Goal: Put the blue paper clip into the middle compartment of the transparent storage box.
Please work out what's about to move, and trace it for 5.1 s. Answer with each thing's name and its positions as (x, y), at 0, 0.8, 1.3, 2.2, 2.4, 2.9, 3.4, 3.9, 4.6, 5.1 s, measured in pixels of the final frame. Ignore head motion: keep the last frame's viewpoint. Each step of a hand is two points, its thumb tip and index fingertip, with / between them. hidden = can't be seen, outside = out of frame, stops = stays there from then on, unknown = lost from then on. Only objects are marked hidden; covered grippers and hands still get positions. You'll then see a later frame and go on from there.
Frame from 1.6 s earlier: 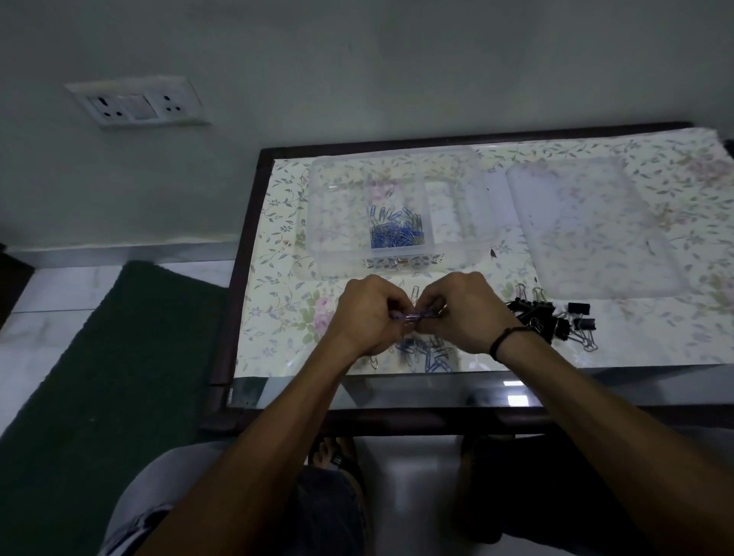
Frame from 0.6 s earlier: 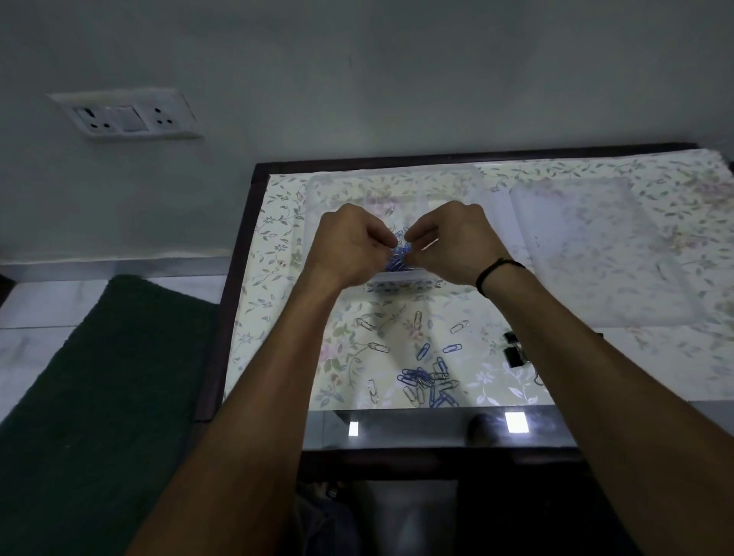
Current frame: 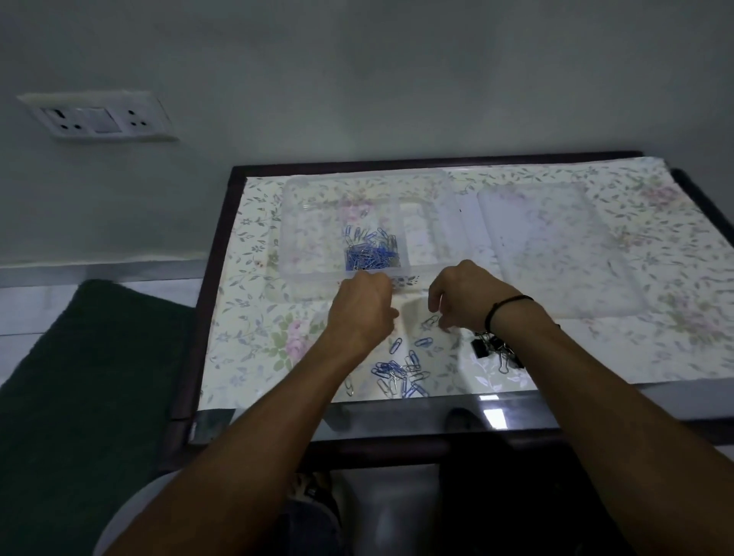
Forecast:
handful of blue and silver paper clips: hidden hidden hidden hidden hidden hidden hidden hidden (334, 332) (306, 328)
left hand: (395, 310)/(382, 302) (391, 326)/(391, 318) (388, 324)/(376, 323) (340, 327)/(349, 312) (341, 325)/(347, 316) (333, 323)/(330, 330) (341, 324)/(337, 324) (337, 322)/(336, 323) (339, 317)/(356, 315) (304, 303)/(323, 311)
right hand: (440, 328)/(432, 313) (432, 329)/(427, 332) (427, 331)/(424, 332) (413, 346)/(421, 331) (415, 342)/(421, 330) (421, 340)/(423, 334) (419, 339)/(421, 330) (423, 341)/(428, 336) (335, 328)/(344, 320) (340, 341)/(352, 333)

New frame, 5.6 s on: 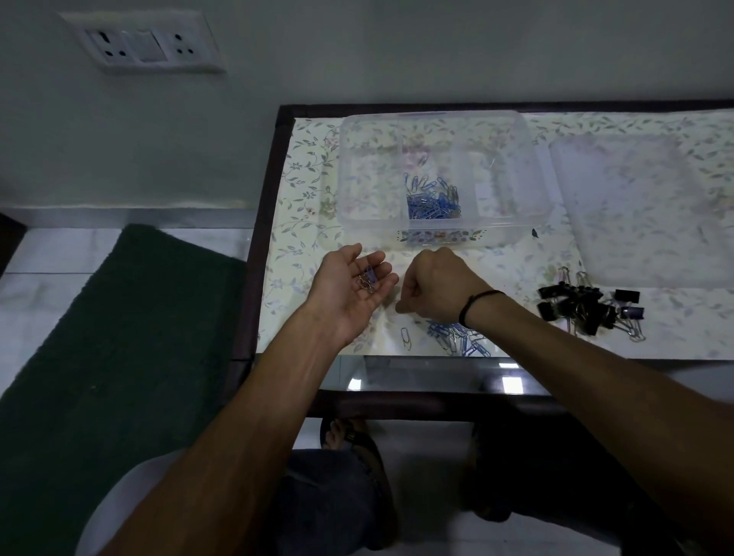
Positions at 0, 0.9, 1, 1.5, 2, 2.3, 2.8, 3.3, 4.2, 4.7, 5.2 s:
handful of blue and silver paper clips: (368, 279) (371, 275) (371, 275) (404, 290) (409, 272) (406, 277) (433, 294) (431, 196) hidden hidden hidden
bunch of blue paper clips: (447, 334) (447, 334) (447, 334) (447, 334) (447, 334) (447, 334) (447, 334) (447, 334) (447, 334) (450, 321) (449, 315)
left hand: (365, 253)/(388, 263) (368, 253)/(389, 257) (368, 251)/(389, 258) (412, 267)/(432, 269) (407, 249)/(429, 255) (405, 253)/(427, 260) (435, 267)/(457, 270) (421, 174)/(445, 174) (445, 351)/(446, 300) (446, 335)/(445, 320) (444, 324)/(443, 320)
right hand: (394, 305)/(406, 303) (399, 344)/(414, 324) (401, 341)/(412, 326) (408, 287)/(419, 290) (440, 336)/(454, 296) (449, 322)/(446, 315) (443, 276)/(443, 267) (463, 188)/(467, 168) (482, 379)/(463, 290) (458, 336)/(453, 320) (456, 320)/(458, 313)

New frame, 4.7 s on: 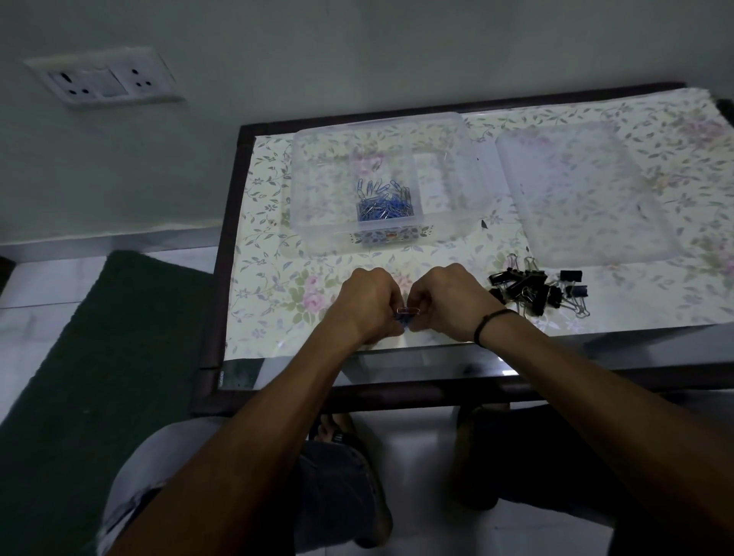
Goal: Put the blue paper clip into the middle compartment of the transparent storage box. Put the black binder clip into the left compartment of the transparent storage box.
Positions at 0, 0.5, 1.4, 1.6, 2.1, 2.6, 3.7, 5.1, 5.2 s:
bunch of blue paper clips: (405, 314) (406, 308) (393, 185) hidden hidden hidden hidden hidden hidden
bunch of black binder clips: (529, 290) (529, 290) (529, 290) (529, 290) (529, 290) (529, 290) (529, 290) (461, 237) (435, 228)
left hand: (402, 328)/(401, 314) (401, 318)/(401, 314) (382, 191)/(375, 190) (386, 196)/(382, 194) (399, 338)/(371, 320) (385, 325)/(371, 325) (470, 249)/(458, 236) (440, 266)/(454, 245) (422, 254)/(433, 233)
right hand: (413, 327)/(408, 313) (411, 313)/(415, 306) (387, 198)/(397, 190) (389, 205)/(398, 194) (405, 330)/(401, 309) (394, 319)/(400, 316) (473, 223)/(481, 213) (467, 265)/(460, 249) (441, 251)/(432, 238)

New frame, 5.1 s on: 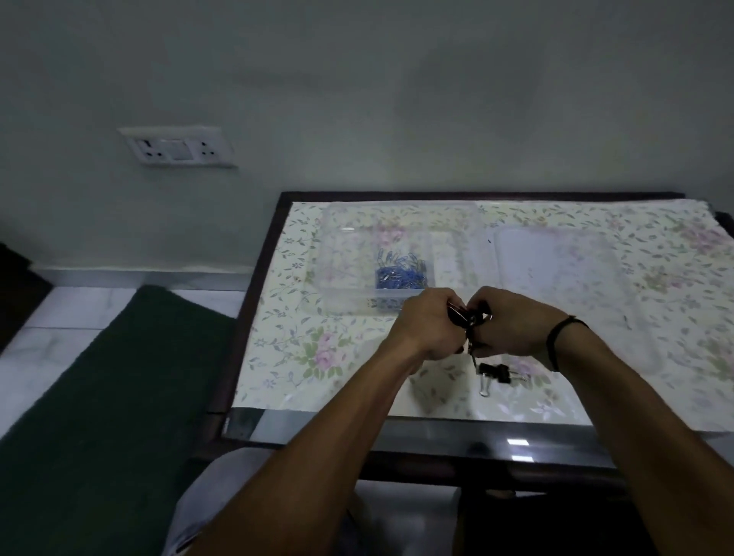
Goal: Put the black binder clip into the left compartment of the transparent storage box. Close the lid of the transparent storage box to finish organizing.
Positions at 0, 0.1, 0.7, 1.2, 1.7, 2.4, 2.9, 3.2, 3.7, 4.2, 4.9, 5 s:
bunch of black binder clips: (469, 316) (446, 306) (341, 245) (354, 265) stops
small cluster of black binder clips: (495, 374) (495, 374) (495, 374) (495, 374) (495, 374) (500, 367) (428, 324) (360, 265) (359, 280) stops
transparent plastic lid: (568, 291) (568, 291) (568, 291) (568, 291) (568, 291) (568, 291) (568, 291) (568, 291) (568, 291) (568, 291) (615, 293) (632, 273)
left hand: (449, 339)/(463, 321) (432, 326)/(445, 307) (340, 271)/(343, 248) (346, 269)/(356, 249) (498, 347)/(503, 335) (491, 376)/(485, 374) (436, 325)/(432, 314) (352, 264)/(352, 255) (343, 237)/(352, 250) (496, 257)/(496, 271) (567, 271)/(542, 294) (562, 266)/(546, 288)
right hand: (474, 341)/(468, 326) (451, 325)/(443, 313) (347, 264)/(344, 252) (377, 269)/(363, 255) (523, 359)/(518, 347) (511, 368)/(521, 368) (426, 322)/(439, 317) (362, 257)/(370, 248) (363, 270)/(359, 252) (508, 270)/(505, 265) (654, 288)/(668, 313) (706, 268)/(691, 291)

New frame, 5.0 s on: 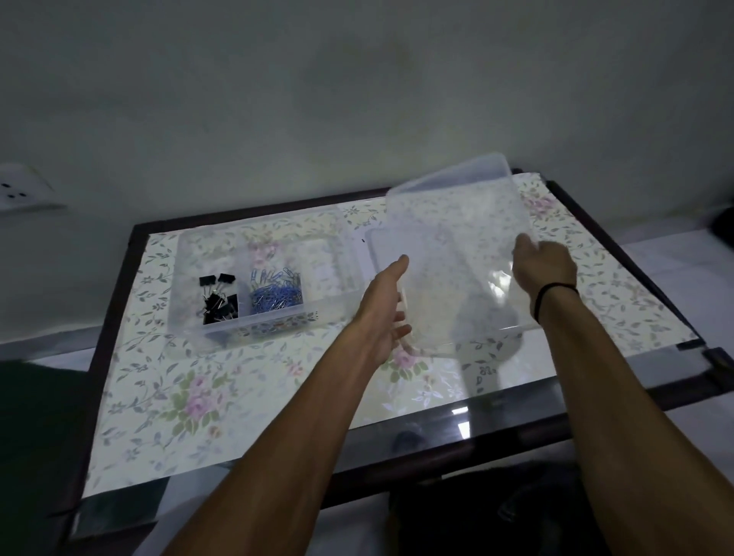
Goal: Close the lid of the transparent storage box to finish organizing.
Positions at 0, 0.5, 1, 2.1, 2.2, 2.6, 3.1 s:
transparent plastic lid: (462, 254) (366, 203) (241, 245) (260, 262) (261, 261) (260, 262) (260, 236)
transparent compartment storage box: (268, 279) (268, 279) (268, 279) (268, 279) (268, 279) (264, 276) (263, 251)
left hand: (407, 259)/(406, 280) (328, 276)/(329, 278) (213, 285)/(226, 289) (174, 306)/(164, 304) (172, 306)/(164, 297) (170, 308)/(173, 306) (187, 288)/(199, 287)
right hand: (524, 236)/(523, 256) (444, 206)/(475, 193) (308, 267)/(310, 274) (351, 262)/(361, 262) (351, 257)/(360, 256) (350, 262)/(360, 284) (338, 255)/(341, 266)

